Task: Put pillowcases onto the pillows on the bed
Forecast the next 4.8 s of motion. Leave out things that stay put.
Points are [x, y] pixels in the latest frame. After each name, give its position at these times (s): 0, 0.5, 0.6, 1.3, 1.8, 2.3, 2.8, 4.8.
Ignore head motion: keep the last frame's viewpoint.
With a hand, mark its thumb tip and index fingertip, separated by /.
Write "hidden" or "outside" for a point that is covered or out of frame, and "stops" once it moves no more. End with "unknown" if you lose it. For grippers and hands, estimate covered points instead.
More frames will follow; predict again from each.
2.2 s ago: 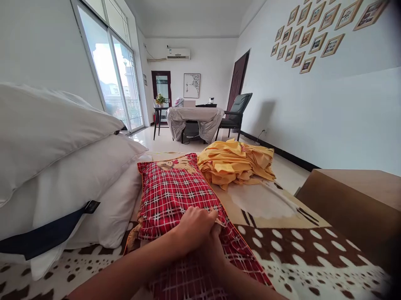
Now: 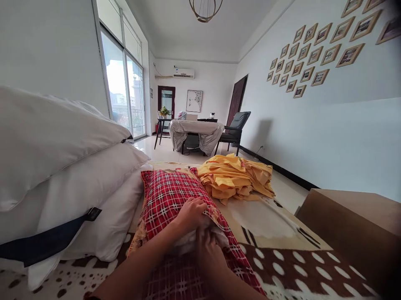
red plaid pillowcase: [177, 210] [178, 208] [180, 209] [182, 205] [179, 214] [180, 218] [183, 209] [180, 218]
pale patterned pillow insert: [191, 241] [186, 241] [186, 241] [187, 219] [182, 241] [184, 244] [193, 224] hidden
left hand: [205, 214]/[205, 215] [195, 221]/[199, 221] [190, 226]/[196, 211] [164, 207]/[169, 203] [141, 238]/[146, 239] [143, 261]/[153, 249] [168, 216]/[180, 202] [140, 218]/[139, 225]

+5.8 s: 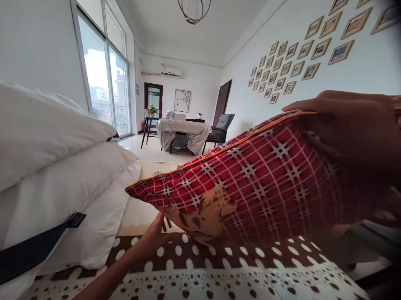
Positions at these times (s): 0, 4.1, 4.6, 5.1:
red plaid pillowcase: [244, 187] [168, 234] [172, 236] [180, 224]
pale patterned pillow insert: hidden [247, 219] [240, 246] [236, 234]
right hand: [296, 113]/[284, 111] [248, 214]/[246, 219] [232, 223]/[226, 212] [221, 208]/[226, 214]

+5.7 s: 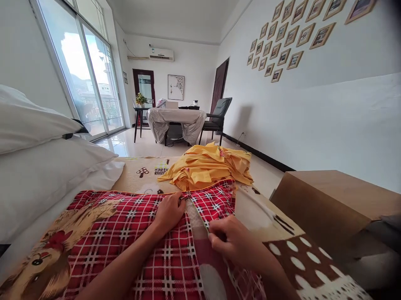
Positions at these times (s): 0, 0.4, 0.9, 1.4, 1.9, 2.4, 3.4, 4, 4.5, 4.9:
red plaid pillowcase: [141, 242] [132, 244] [136, 239] [136, 239] [129, 239] [122, 239] [126, 240] [123, 241] [124, 240] [122, 243]
pale patterned pillow insert: [206, 250] [199, 252] [202, 269] hidden hidden hidden hidden [199, 250] [200, 261] [190, 265]
left hand: [181, 201]/[182, 204] [183, 220]/[184, 232] [184, 222]/[184, 241] [190, 232]/[187, 249] [191, 234]/[201, 231] [182, 217]/[190, 226] [203, 251]/[206, 233] [192, 253]/[187, 249] [184, 239]/[190, 243] [185, 227]/[200, 222]
right hand: [212, 236]/[222, 247] [204, 217]/[197, 213] [194, 225]/[190, 224] [198, 223]/[195, 226] [199, 232]/[194, 240] [200, 236]/[189, 240] [209, 212]/[205, 213] [203, 211]/[200, 214] [200, 219]/[199, 225] [198, 231]/[194, 239]

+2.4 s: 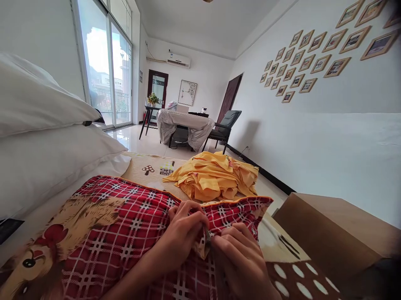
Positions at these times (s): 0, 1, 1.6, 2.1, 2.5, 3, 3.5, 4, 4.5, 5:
red plaid pillowcase: [141, 233] [142, 234] [142, 235] [140, 235] [141, 237] [138, 236] [140, 237] [138, 237] [140, 240] [147, 244]
pale patterned pillow insert: hidden hidden [220, 257] [217, 269] [210, 271] [206, 271] [219, 277] [216, 275] hidden hidden
left hand: [201, 220]/[208, 231] [218, 259]/[222, 241] [213, 259]/[210, 254] [201, 243]/[206, 248] [204, 231]/[219, 228] [198, 227]/[210, 230] [196, 221]/[212, 217] [208, 240]/[208, 253] [192, 208]/[195, 217] [176, 187]/[179, 192]
right hand: [220, 243]/[210, 245] [229, 220]/[225, 220] [222, 218]/[218, 221] [217, 225]/[216, 231] [218, 237]/[214, 245] [217, 238]/[213, 246] [221, 245]/[220, 257] [218, 241]/[217, 251] [219, 245]/[217, 255] [213, 252]/[214, 265]

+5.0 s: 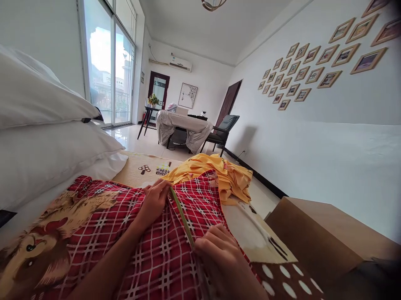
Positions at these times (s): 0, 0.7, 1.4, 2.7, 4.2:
red plaid pillowcase: [138, 238] [134, 230] [139, 233] [129, 236] [130, 237]
left hand: [170, 185]/[173, 190] [192, 227]/[209, 223] [191, 235]/[200, 237] [192, 237]/[198, 240] [221, 274]/[213, 270]
right hand: [201, 246]/[201, 259] [206, 233]/[203, 243] [211, 225]/[206, 229] [208, 225]/[204, 229] [211, 221]/[208, 224]

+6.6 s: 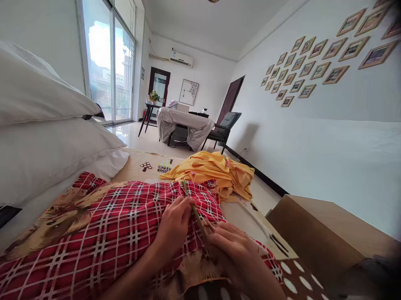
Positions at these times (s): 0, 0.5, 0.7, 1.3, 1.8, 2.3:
left hand: [190, 204]/[196, 209] [191, 207]/[198, 210] [191, 206]/[197, 213] [191, 208]/[198, 214] [193, 209]/[200, 214] [195, 212]/[203, 216]
right hand: [212, 242]/[215, 256] [208, 250]/[211, 265] [210, 263]/[217, 279] [211, 267]/[223, 284] [210, 267]/[219, 288] [208, 271]/[215, 288]

